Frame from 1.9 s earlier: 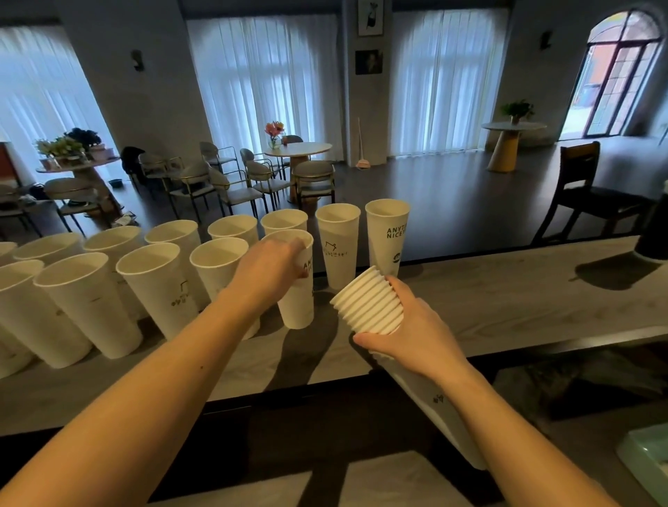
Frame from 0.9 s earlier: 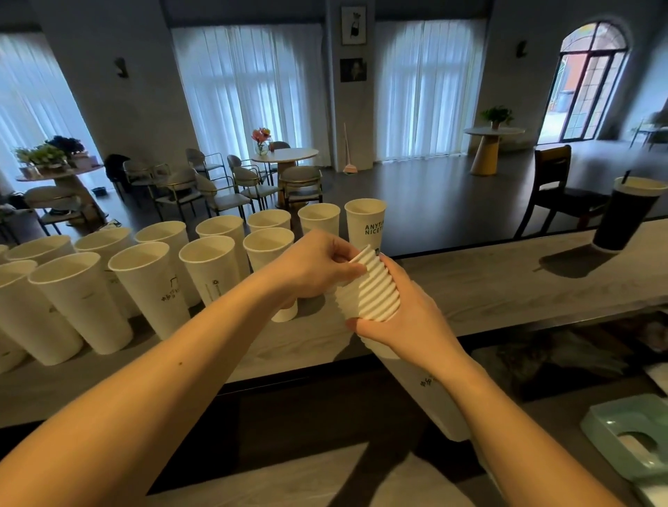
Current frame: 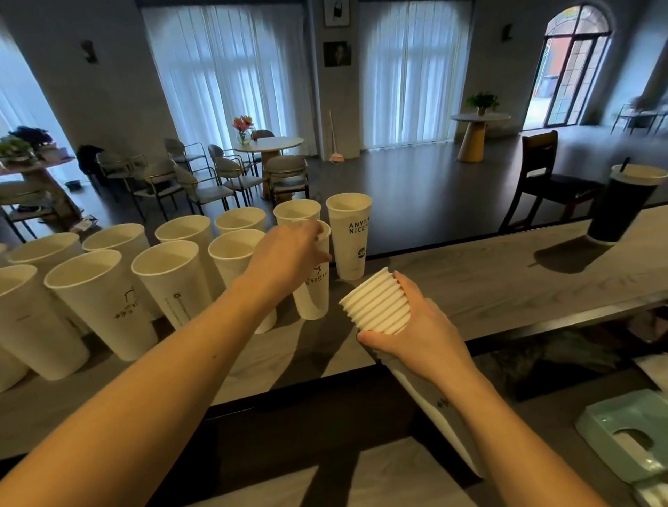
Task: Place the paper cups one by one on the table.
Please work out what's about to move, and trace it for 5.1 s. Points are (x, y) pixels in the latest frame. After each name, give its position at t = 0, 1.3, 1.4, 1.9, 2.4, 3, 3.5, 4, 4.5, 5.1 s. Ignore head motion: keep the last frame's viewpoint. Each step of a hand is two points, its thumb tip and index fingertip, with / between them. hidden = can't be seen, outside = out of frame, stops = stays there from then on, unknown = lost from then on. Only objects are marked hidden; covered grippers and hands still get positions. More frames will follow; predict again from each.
stack of white paper cups: (412, 366) (457, 365) (453, 365) (311, 397) outside outside outside outside outside outside
left hand: (327, 250)/(321, 232) (382, 248)/(379, 230) (387, 243)/(380, 226) (259, 307)/(264, 335) outside outside outside outside outside outside
right hand: (357, 334)/(393, 268) (400, 329)/(440, 264) (398, 329)/(438, 263) (240, 370)/(281, 282) outside outside outside outside outside outside

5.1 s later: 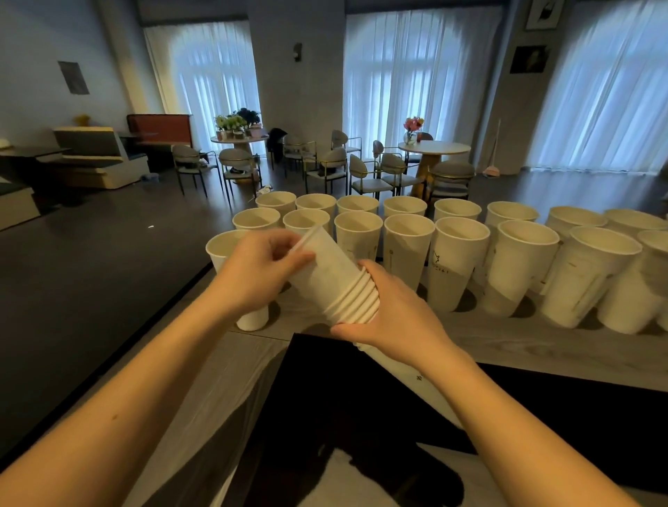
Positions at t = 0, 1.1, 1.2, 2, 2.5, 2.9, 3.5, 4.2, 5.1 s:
stack of white paper cups: (395, 355) (429, 349) (429, 349) (465, 356) (466, 354) (475, 353) (540, 368) (541, 360) (663, 392)
white paper cup: (326, 272) (296, 283) (291, 281) stops
white paper cup: hidden hidden hidden (359, 289) (353, 285) (348, 280) stops
white paper cup: hidden hidden hidden hidden hidden hidden (420, 297) (407, 287) (407, 287)
left hand: (311, 246)/(315, 244) (328, 236)/(327, 222) (380, 267)/(385, 275) (384, 278)/(374, 266) (377, 275)/(362, 260) (448, 279)/(442, 301) (446, 285)/(443, 271) (516, 257)/(511, 262) (566, 259)/(550, 247)
right hand: (329, 329)/(352, 262) (367, 317)/(402, 248) (363, 319)/(391, 262) (402, 325)/(432, 273) (400, 314)/(433, 261) (408, 314)/(434, 267) (465, 328)/(494, 279) (471, 324)/(506, 271) (585, 363)/(578, 293)

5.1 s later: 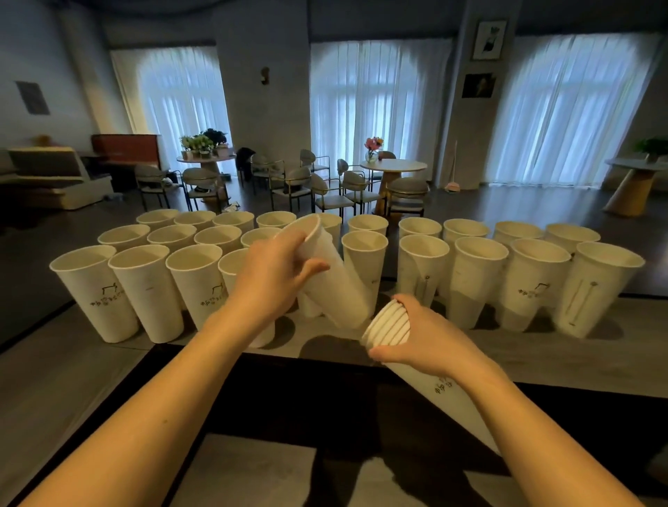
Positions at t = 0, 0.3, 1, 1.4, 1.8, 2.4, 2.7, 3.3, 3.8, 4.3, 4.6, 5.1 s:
stack of white paper cups: (430, 374) (433, 378) (433, 358) (474, 370) (474, 368) (482, 362) (505, 367) (547, 387) (561, 390) (597, 399) (598, 401) (601, 395)
white paper cup: (329, 274) (312, 305) (304, 297) stops
white paper cup: hidden hidden hidden (382, 276) (364, 306) (359, 297) stops
white paper cup: hidden hidden hidden hidden hidden hidden (466, 303) (432, 311) (428, 298) stops
white paper cup: hidden hidden hidden hidden hidden hidden hidden hidden hidden (542, 293) (494, 318) (499, 320)
left hand: (329, 262)/(320, 252) (332, 299)/(324, 282) (393, 284)/(395, 308) (386, 250)/(382, 250) (385, 290)/(381, 281) (460, 292)/(463, 312) (478, 305)/(480, 305) (456, 302)/(452, 283) (552, 307)/(544, 317) (551, 274)/(538, 275) (529, 310)/(523, 294) (556, 296)/(552, 265)
right hand: (367, 353)/(386, 292) (375, 352)/(394, 294) (374, 331)/(394, 274) (414, 342)/(441, 287) (416, 329)/(447, 276) (420, 324)/(446, 276) (440, 335)/(461, 284) (479, 342)/(516, 296) (490, 344)/(525, 298) (525, 368)/(564, 321) (532, 352)/(586, 315) (535, 341)/(593, 302)

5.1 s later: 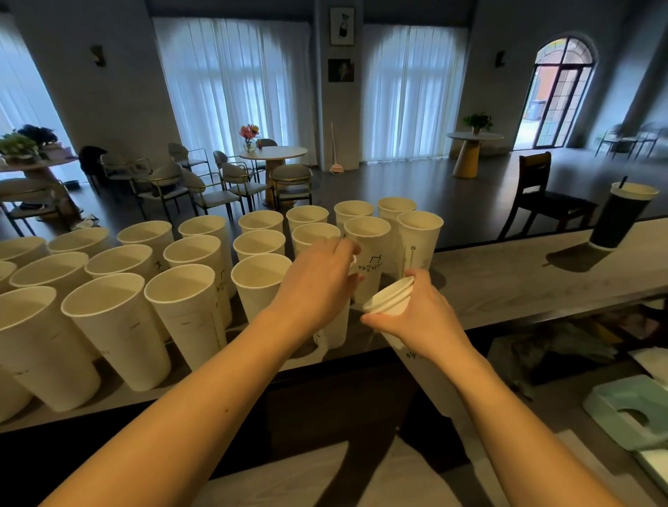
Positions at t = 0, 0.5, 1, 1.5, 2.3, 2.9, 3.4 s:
stack of white paper cups: (415, 347) (426, 352) (487, 342) (480, 298) (441, 282) (437, 279) (437, 279)
white paper cup: (330, 303) (335, 285) stops
white paper cup: hidden (401, 301) (430, 276) (386, 293) (390, 292) (384, 292) (384, 292)
left hand: (368, 271)/(362, 242) (406, 305)/(405, 321) (434, 258)/(430, 265) (412, 279)/(411, 263) (413, 283)/(418, 251) (423, 226)/(418, 214) (408, 233)/(412, 226)
right hand: (359, 316)/(404, 267) (369, 329)/(402, 271) (429, 336)/(441, 270) (450, 271)/(480, 226) (426, 271)/(456, 233) (470, 221)/(466, 216) (455, 222)/(422, 238)

